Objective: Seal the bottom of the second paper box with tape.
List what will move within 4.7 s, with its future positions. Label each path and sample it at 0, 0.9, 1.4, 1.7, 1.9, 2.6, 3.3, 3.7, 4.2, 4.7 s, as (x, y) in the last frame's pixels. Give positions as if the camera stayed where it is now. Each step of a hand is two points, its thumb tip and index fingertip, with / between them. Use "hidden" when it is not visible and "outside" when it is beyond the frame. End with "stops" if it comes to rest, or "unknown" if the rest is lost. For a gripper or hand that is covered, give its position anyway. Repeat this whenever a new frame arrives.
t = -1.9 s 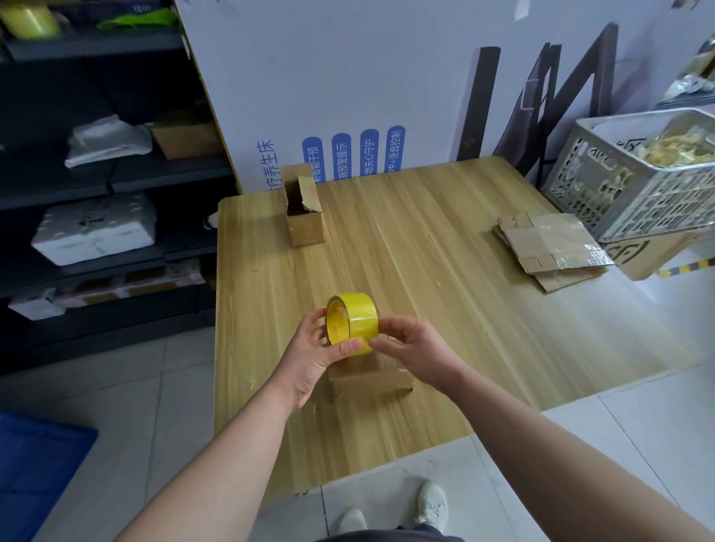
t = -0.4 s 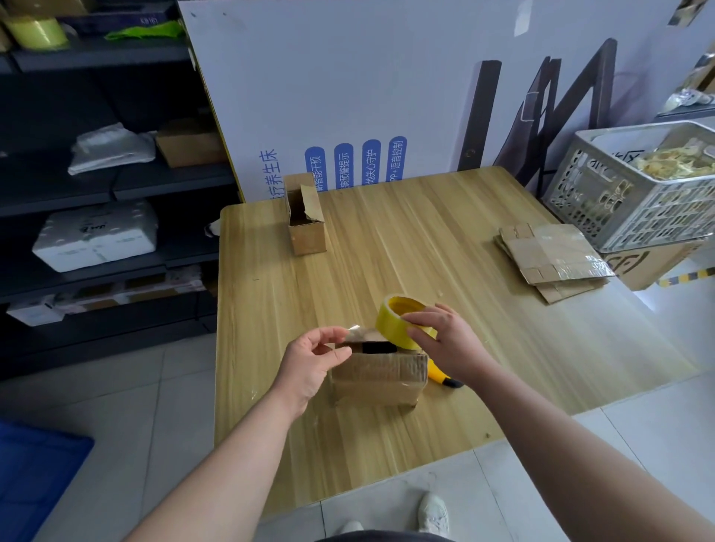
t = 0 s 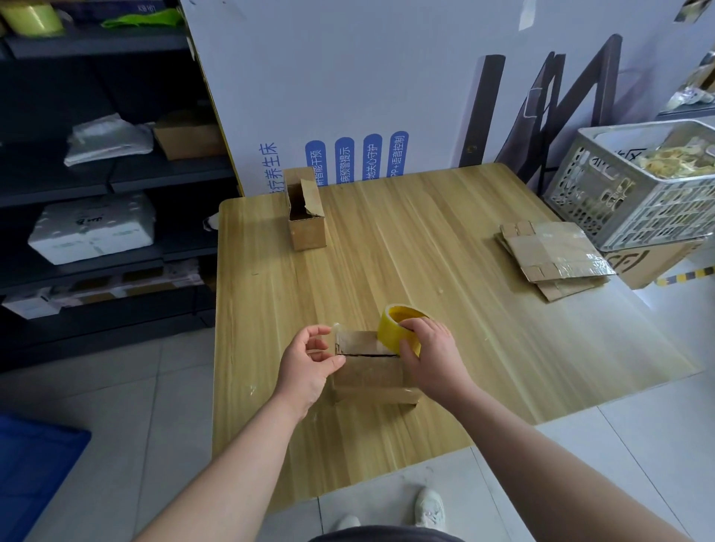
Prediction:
left hand: (342, 360)/(332, 332) (301, 412)/(297, 418) (304, 417)/(283, 389) (316, 348)/(315, 338) (350, 341)/(356, 337) (375, 306)/(382, 309) (386, 335)/(377, 328) (382, 329)/(376, 333) (375, 330)/(372, 333) (374, 327)/(369, 323)
right hand: (399, 341)/(398, 325) (395, 361)/(397, 342) (395, 359)/(396, 340) (395, 355)/(395, 336) (397, 354)/(399, 333) (404, 353)/(398, 337) (404, 341)/(399, 318) (386, 341)/(382, 321) (380, 341)/(374, 329) (381, 345)/(374, 332)

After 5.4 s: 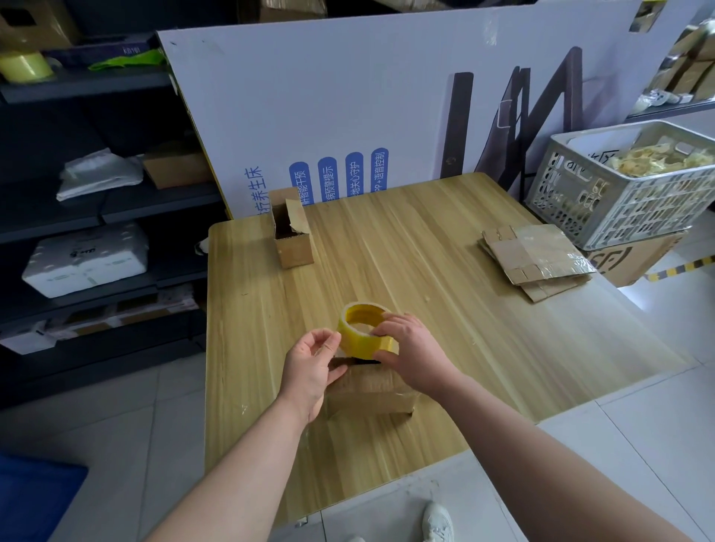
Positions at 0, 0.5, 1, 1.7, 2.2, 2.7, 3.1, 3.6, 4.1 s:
yellow tape roll: (365, 330) (374, 344) (367, 340) (375, 349) (367, 348) (370, 352) (362, 352) (369, 354) (388, 357)
left hand: (337, 332)/(338, 334) (335, 335)/(333, 338) (328, 339)/(328, 344) (313, 353)/(316, 362) (302, 353)/(307, 361) (303, 351)/(308, 357) (313, 353)/(308, 364) (318, 346)/(315, 351) (318, 344)/(318, 351)
right hand: (371, 351)/(369, 330) (369, 334)/(363, 328) (360, 317)/(371, 327) (354, 325)/(358, 334) (355, 332)/(368, 340) (355, 331)/(362, 339) (350, 333)/(356, 340) (355, 333)/(360, 341) (370, 336)/(376, 341)

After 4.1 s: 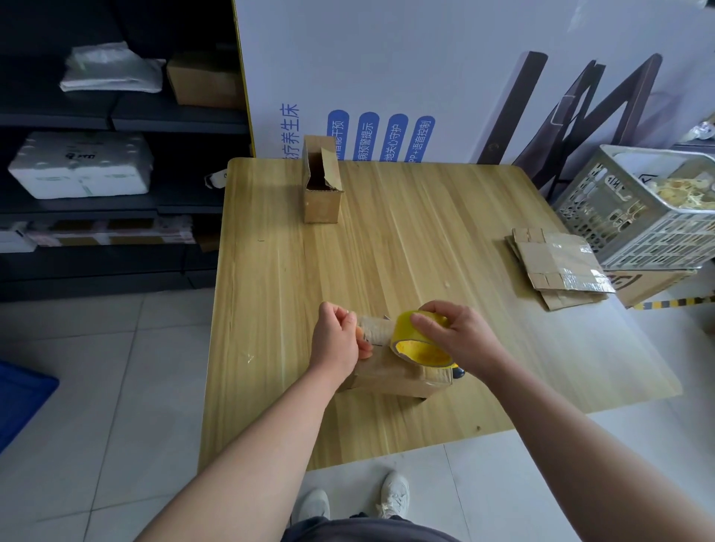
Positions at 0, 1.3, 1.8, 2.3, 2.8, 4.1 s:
yellow tape roll: (423, 339) (412, 335) (413, 335) (450, 343) (483, 369) (426, 405)
small cardboard box with closed flaps: (397, 369) (397, 369) (397, 366) (403, 358) (388, 364) (373, 349)
left hand: (348, 311)/(347, 317) (344, 339)/(340, 343) (384, 370)/(374, 310) (385, 378)/(378, 311) (363, 384)/(363, 319) (361, 351)/(359, 329)
right hand: (412, 314)/(414, 321) (391, 313)/(394, 319) (390, 312)/(395, 320) (430, 320)/(448, 331) (456, 347)/(477, 359) (422, 383)/(429, 399)

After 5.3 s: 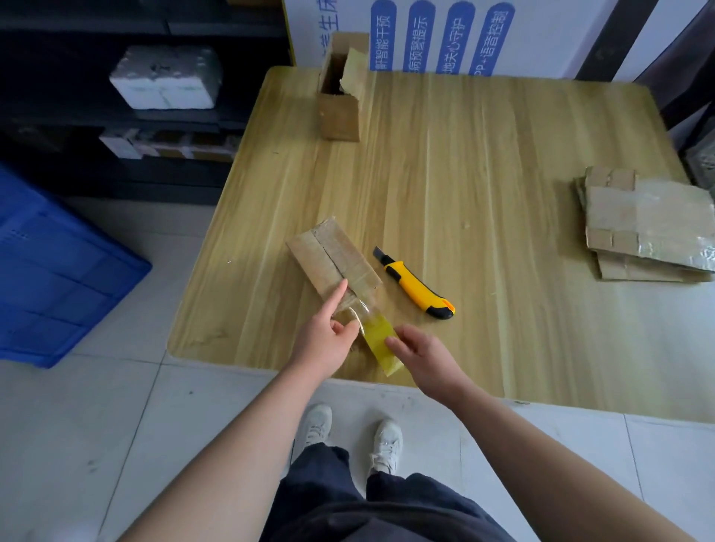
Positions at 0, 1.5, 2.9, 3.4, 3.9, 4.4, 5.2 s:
yellow tape roll: (382, 343) (387, 347) (343, 356) (336, 359) (314, 337) (314, 266) (396, 195)
small cardboard box with closed flaps: (333, 268) (333, 269) (333, 268) (333, 269) (330, 268) (341, 293) (341, 293)
yellow and black utility knife: (416, 286) (424, 300) (423, 275) stops
left hand: (355, 321)/(349, 277) (371, 320)/(343, 276) (344, 331)/(342, 278) (337, 331)/(337, 281) (297, 285)/(310, 278) (278, 232)/(279, 232) (222, 191)/(219, 201)
right hand: (388, 338)/(396, 352) (424, 302)/(424, 306) (364, 300)/(363, 261) (357, 308)/(363, 259) (363, 274)/(354, 264) (348, 244)/(338, 233) (378, 163)/(394, 184)

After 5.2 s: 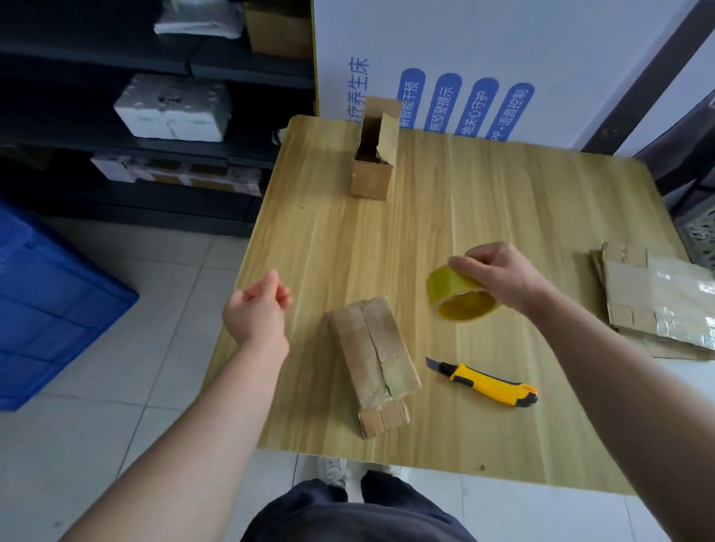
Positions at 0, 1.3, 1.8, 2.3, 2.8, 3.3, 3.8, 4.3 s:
yellow tape roll: (461, 293) (440, 281) (424, 302) (419, 303) (416, 304) (416, 315) (391, 335) (395, 338)
small cardboard box with closed flaps: (373, 360) (373, 360) (373, 360) (373, 360) (373, 360) (373, 360) (338, 326) (343, 328)
left hand: (275, 273)/(272, 284) (387, 282)/(386, 279) (330, 312)/(330, 311) (322, 318)/(325, 319) (324, 318)/(327, 321) (328, 321)/(327, 316) (336, 281)/(336, 271) (340, 288)/(344, 275)
right hand: (443, 258)/(460, 282) (425, 248)/(446, 272) (395, 289)/(424, 299) (396, 293)/(412, 300) (395, 298)/(407, 302) (392, 307)/(401, 314) (384, 313)/(397, 334) (397, 326)/(391, 338)

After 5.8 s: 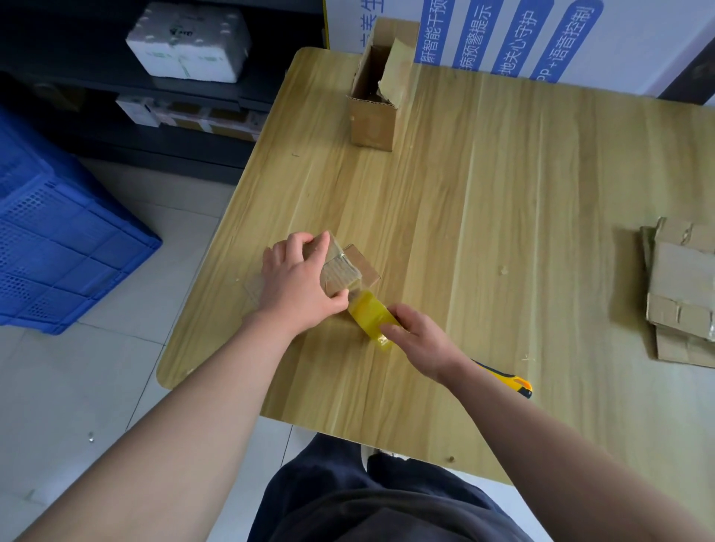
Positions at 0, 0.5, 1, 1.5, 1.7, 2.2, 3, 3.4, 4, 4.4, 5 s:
yellow tape roll: (374, 318) (373, 323) (382, 342) (384, 341) (384, 343) (380, 347) (350, 370) (327, 359) (310, 349) (321, 321) (299, 301)
small cardboard box with closed flaps: (324, 272) (309, 272) (306, 286) (308, 286) (309, 287) (306, 281) (307, 273) (305, 269) (312, 256) (308, 250) (288, 252)
yellow and black utility knife: (509, 381) (509, 381) (509, 381) (509, 381) (451, 359) (436, 308) (420, 300) stops
left hand: (347, 288)/(322, 230) (322, 307)/(326, 285) (327, 310)/(326, 267) (366, 321)/(321, 271) (365, 319)/(320, 272) (362, 314)/(321, 271) (353, 329)/(323, 266) (337, 324)/(326, 265) (309, 302)/(306, 299) (307, 271)/(304, 276) (278, 236)/(275, 236)
right hand: (382, 324)/(380, 328) (379, 321)/(378, 327) (386, 331)/(386, 342) (398, 337)/(394, 332) (436, 361)/(448, 339) (415, 299)/(411, 299) (393, 294)/(395, 259) (349, 287)/(348, 250) (354, 276)/(345, 229) (357, 281)/(353, 244) (307, 287)/(318, 313)

